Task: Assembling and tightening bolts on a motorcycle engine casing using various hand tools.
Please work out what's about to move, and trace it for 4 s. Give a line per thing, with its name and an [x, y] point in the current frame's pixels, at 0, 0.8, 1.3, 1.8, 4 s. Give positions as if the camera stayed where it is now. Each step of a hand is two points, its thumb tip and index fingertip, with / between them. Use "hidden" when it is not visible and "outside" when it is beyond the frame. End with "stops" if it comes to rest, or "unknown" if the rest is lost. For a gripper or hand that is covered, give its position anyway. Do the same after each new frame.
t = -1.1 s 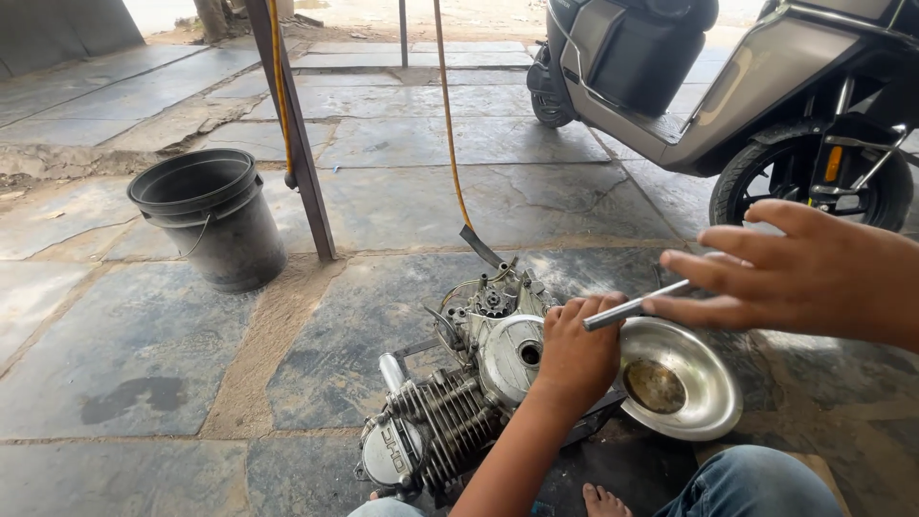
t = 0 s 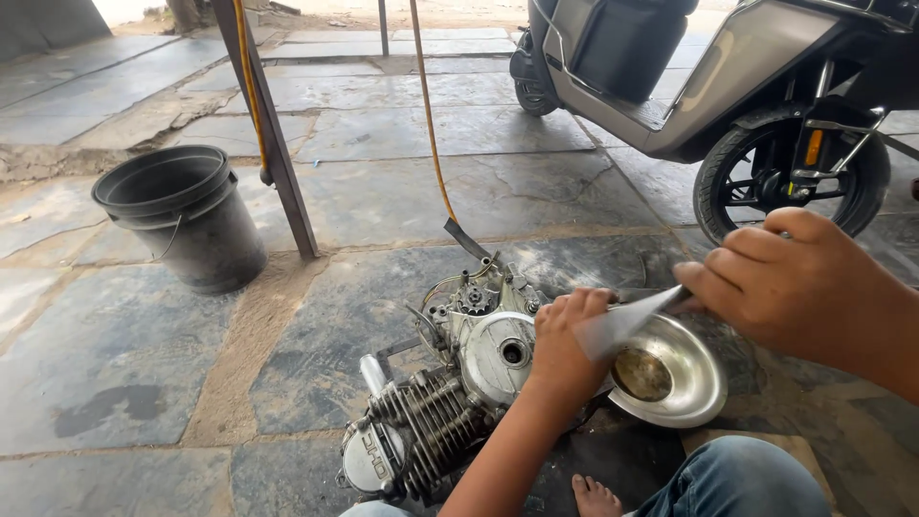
metal T-handle socket wrench: [658, 302] [669, 293] [643, 287] [639, 304] [575, 260]
left hand: [615, 329]/[611, 295] [606, 330]/[611, 297] [602, 324]/[605, 294] [603, 332]/[605, 302] [389, 298]/[366, 287]
right hand: [698, 308]/[716, 288] [725, 258]/[703, 226] [689, 295]/[747, 296] [674, 305]/[741, 324] [578, 203]/[624, 192]

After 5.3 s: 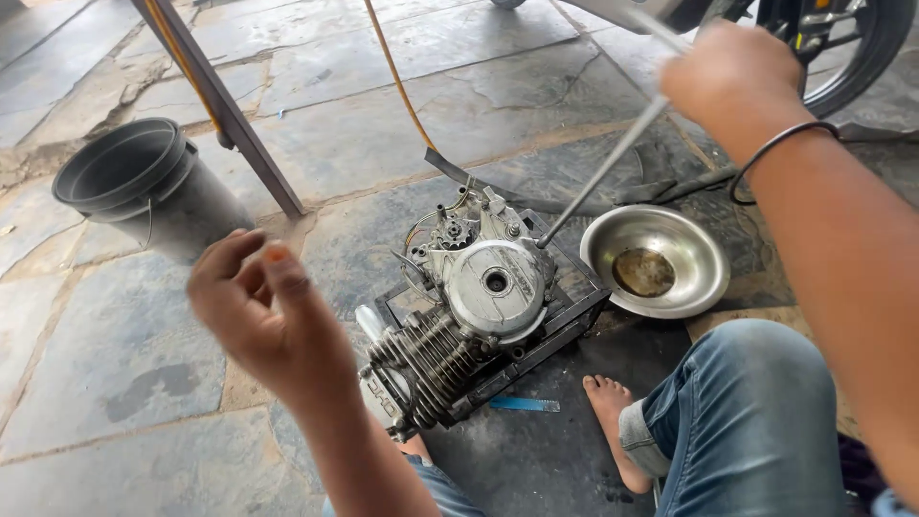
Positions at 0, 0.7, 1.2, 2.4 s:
metal T-handle socket wrench: [613, 158] [646, 213] [586, 187] hidden
left hand: [275, 255]/[261, 248] [433, 261]/[409, 260] [475, 264]/[440, 246] [531, 146]/[521, 139]
right hand: [676, 72]/[710, 90] [690, 154]/[735, 181] [558, 108]/[616, 117] unknown

